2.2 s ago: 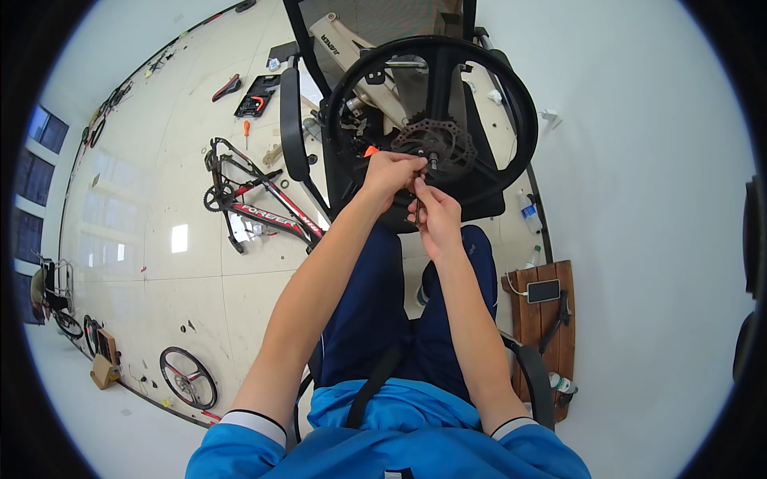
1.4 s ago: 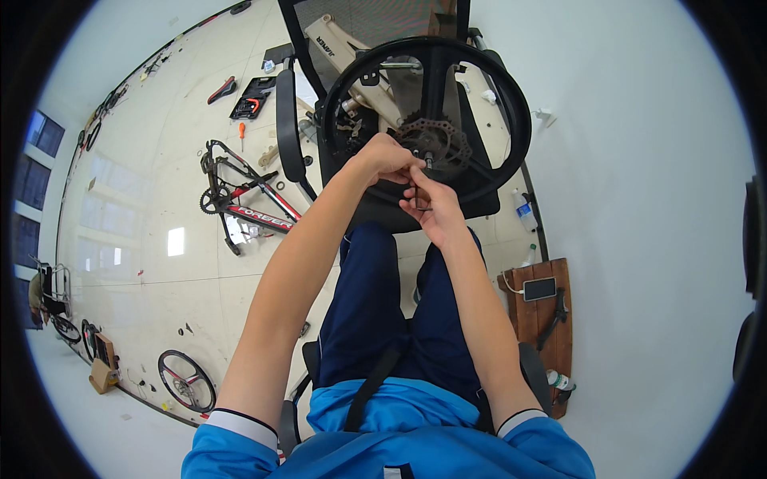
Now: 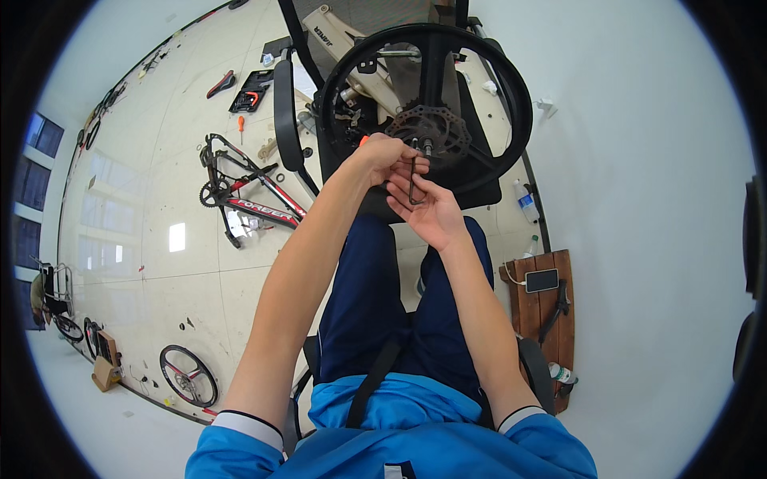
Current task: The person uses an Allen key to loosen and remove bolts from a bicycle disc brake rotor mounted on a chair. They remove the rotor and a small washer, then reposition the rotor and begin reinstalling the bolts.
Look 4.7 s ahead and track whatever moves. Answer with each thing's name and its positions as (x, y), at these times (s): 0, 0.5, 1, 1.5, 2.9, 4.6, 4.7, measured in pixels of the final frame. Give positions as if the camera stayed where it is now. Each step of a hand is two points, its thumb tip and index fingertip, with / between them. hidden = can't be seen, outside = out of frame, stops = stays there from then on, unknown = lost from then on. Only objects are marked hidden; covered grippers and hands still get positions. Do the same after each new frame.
black Allen key: (412, 180) (419, 181) (414, 175) (424, 226) (413, 182) hidden hidden
left hand: (415, 148)/(419, 154) (421, 148)/(417, 155) (417, 137)/(411, 147) (420, 147)/(410, 150) (407, 246)/(405, 245) (392, 251)/(390, 252) (391, 252)/(389, 252)
right hand: (420, 172)/(406, 171) (418, 168)/(410, 172) (414, 167)/(410, 171) (420, 235)/(421, 239) (418, 187)/(419, 190) (477, 169)/(474, 180) (474, 175)/(471, 186)

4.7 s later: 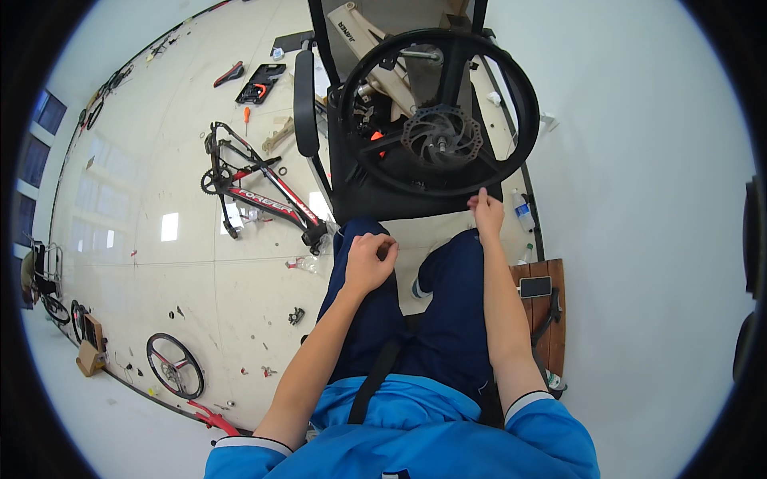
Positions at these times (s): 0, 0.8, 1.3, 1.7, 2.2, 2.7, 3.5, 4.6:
left hand: (396, 246)/(394, 247) (404, 240)/(402, 240) (405, 241)/(402, 241) (402, 228)/(400, 229) (425, 157)/(427, 157) (424, 153)/(425, 153) (432, 156)/(423, 161) (434, 156)/(428, 163)
right hand: (478, 179)/(473, 189) (433, 188)/(437, 185) (431, 186)/(432, 185) (432, 191)/(436, 190) (425, 190)/(420, 200) (425, 185)/(421, 196) (426, 175)/(420, 179) (431, 179)/(425, 182)

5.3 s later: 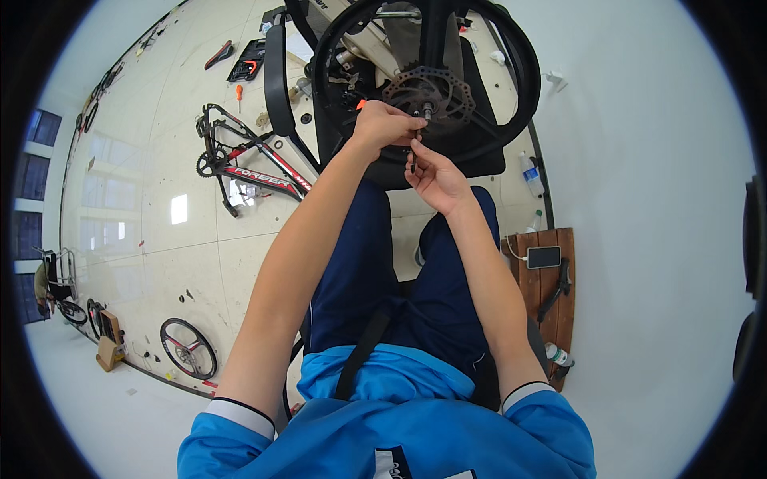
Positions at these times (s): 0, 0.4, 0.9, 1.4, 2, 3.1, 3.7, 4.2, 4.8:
left hand: (419, 119)/(416, 127) (395, 107)/(386, 114) (406, 103)/(414, 110) (408, 104)/(415, 113) (410, 104)/(416, 111) (408, 114)/(410, 108) (403, 117)/(416, 115) (398, 117)/(411, 110) (398, 118)/(412, 109)
right hand: (419, 142)/(413, 148) (414, 142)/(407, 147) (420, 142)/(411, 148) (417, 138)/(411, 146) (421, 134)/(412, 141) (415, 134)/(412, 138) (422, 125)/(416, 129) (422, 125)/(418, 132) (419, 119)/(413, 122)

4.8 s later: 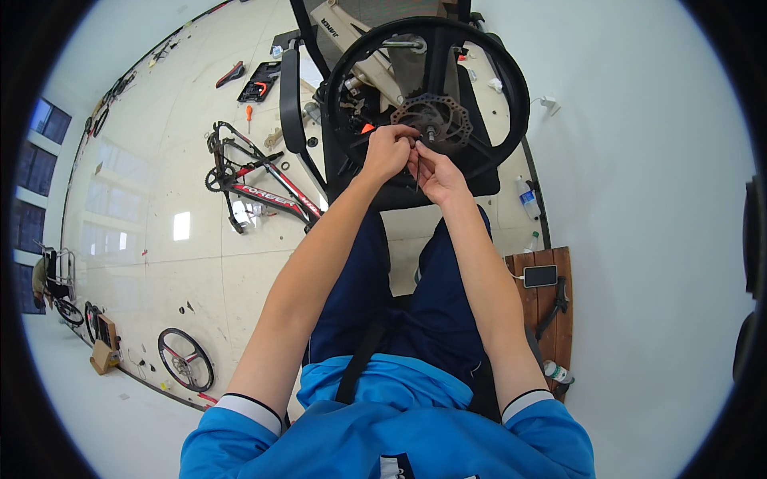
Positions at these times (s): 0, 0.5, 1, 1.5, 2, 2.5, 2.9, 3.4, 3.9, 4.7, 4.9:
black Allen key: (418, 165) (426, 165) (425, 168) (433, 171) (434, 172) (428, 166) (438, 183) (449, 204) (440, 231) (451, 258) (452, 255)
left hand: (402, 141)/(415, 133) (404, 140)/(416, 134) (405, 142)/(414, 135) (406, 142)/(413, 136) (409, 143)/(415, 137) (410, 137)/(415, 130) (398, 140)/(405, 132) (421, 142)/(418, 136) (421, 138)/(411, 142) (413, 138)/(407, 134) (411, 138)/(406, 134)
right hand: (421, 142)/(415, 145) (426, 141)/(420, 143) (421, 143)/(418, 147) (428, 142)/(419, 145) (433, 145)/(426, 148) (427, 137)/(424, 143) (421, 133)/(424, 139) (430, 187)/(432, 191) (431, 206)/(427, 208) (449, 229)/(439, 231) (450, 229)/(440, 231)

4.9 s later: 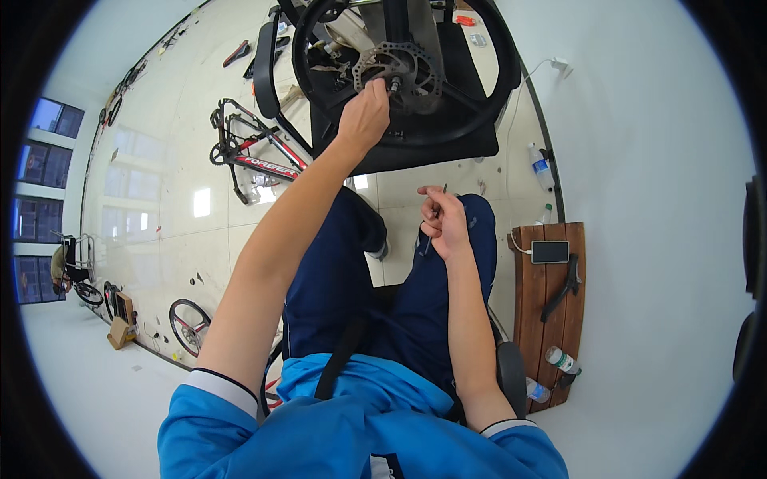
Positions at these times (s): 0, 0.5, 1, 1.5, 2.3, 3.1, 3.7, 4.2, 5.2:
black Allen key: (435, 219) (434, 219) (432, 218) (420, 176) (420, 114) (424, 103) (425, 94) (419, 115) (388, 110)
left hand: (389, 95)/(382, 92) (385, 98)/(383, 94) (396, 95)/(387, 95) (407, 197)/(411, 202) (394, 107)/(390, 98) (396, 107)/(392, 100) (398, 103)/(394, 98) (397, 105)/(393, 98) (380, 114)/(385, 104)

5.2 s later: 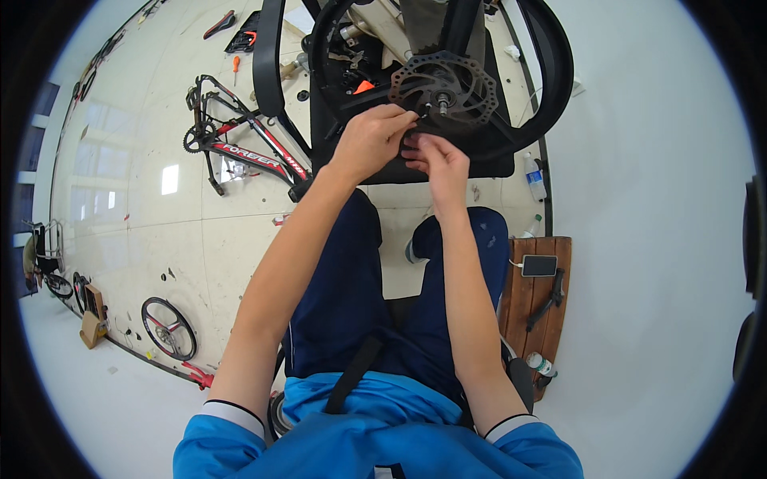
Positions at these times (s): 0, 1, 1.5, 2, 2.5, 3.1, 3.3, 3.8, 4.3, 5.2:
black Allen key: (415, 122) (406, 91) (428, 87) (427, 160) (437, 191) (426, 206) (422, 202) (432, 144) (438, 134) (393, 107)
left hand: (405, 126)/(413, 115) (395, 72)/(402, 42) (439, 56)/(439, 49) (404, 128)/(416, 132) (420, 99)/(420, 108) (416, 98)/(415, 110) (421, 181)/(416, 175) (438, 167)/(444, 158) (456, 165)/(458, 149) (363, 101)/(365, 96)
right hand: (422, 137)/(411, 136) (427, 107)/(418, 108) (427, 106)/(420, 106) (451, 163)/(439, 163) (471, 185)/(462, 187) (467, 190)/(453, 195) (456, 167)/(444, 169) (436, 121)/(440, 118) (434, 120)/(439, 115) (429, 107)/(420, 109)

